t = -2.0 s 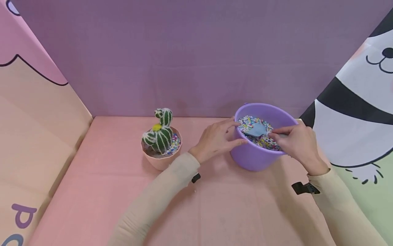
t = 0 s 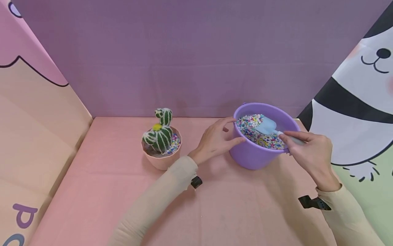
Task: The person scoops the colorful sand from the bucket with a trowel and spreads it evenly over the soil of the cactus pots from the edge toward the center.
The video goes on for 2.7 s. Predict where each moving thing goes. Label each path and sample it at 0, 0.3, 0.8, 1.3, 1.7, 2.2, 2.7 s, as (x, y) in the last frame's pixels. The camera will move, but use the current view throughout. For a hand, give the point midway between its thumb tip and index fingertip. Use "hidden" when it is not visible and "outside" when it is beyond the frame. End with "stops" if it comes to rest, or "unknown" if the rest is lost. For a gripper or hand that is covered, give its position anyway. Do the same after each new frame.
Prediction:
light blue trowel: (273, 131) (273, 130) (270, 130) (267, 130) (264, 132) (254, 131) (243, 133)
left hand: (246, 128) (243, 130) (233, 129) (226, 131) (223, 132) (212, 134) (192, 130)
right hand: (287, 134) (287, 134) (284, 134) (280, 135) (278, 135) (269, 136) (258, 136)

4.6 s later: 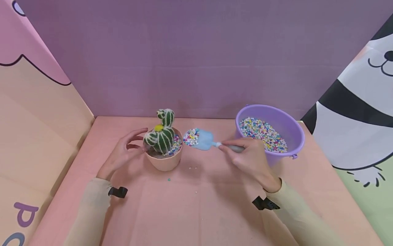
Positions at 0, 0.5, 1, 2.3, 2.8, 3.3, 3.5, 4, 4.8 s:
light blue trowel: (212, 143) (204, 146) (199, 147) (196, 146) (198, 145) stops
left hand: (156, 137) (161, 141) (161, 142) (166, 143) stops
right hand: (227, 145) (219, 147) (212, 147) (209, 145) (211, 144) stops

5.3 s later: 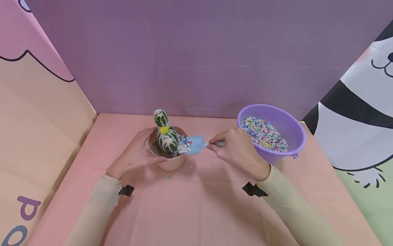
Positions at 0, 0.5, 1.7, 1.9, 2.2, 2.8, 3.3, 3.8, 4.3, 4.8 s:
light blue trowel: (201, 145) (203, 144) (202, 147) (203, 146) (205, 145) (206, 144) (208, 145) (219, 137) (232, 135) (244, 132)
left hand: (172, 142) (173, 142) (174, 144) (175, 144) (176, 145) (176, 144) (174, 143) (160, 128) (160, 122) (168, 122)
right hand: (214, 144) (215, 144) (216, 145) (217, 145) (218, 145) (219, 144) (221, 145) (235, 140) (247, 139) (258, 137)

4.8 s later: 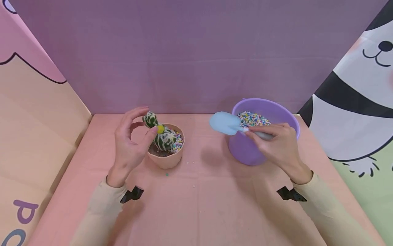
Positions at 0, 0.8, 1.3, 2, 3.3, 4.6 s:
light blue trowel: (238, 127) (255, 127) (267, 125) (271, 131) (266, 131) (274, 127)
left hand: (161, 119) (207, 135) (233, 147) (246, 136) (248, 130) (248, 129)
right hand: (253, 131) (270, 130) (280, 130) (281, 132) (276, 133) (289, 131)

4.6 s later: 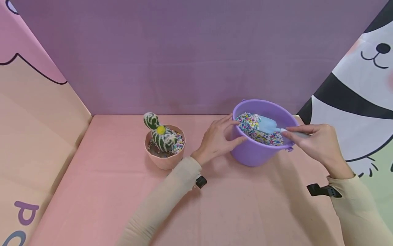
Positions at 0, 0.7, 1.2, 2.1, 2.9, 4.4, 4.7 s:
light blue trowel: (274, 128) (273, 129) (268, 129) (254, 133) (243, 134) (217, 141) (210, 143)
left hand: (248, 130) (243, 130) (235, 135) (221, 146) (207, 159) (161, 145) (162, 145)
right hand: (289, 132) (286, 132) (281, 133) (267, 135) (257, 136) (231, 142) (224, 143)

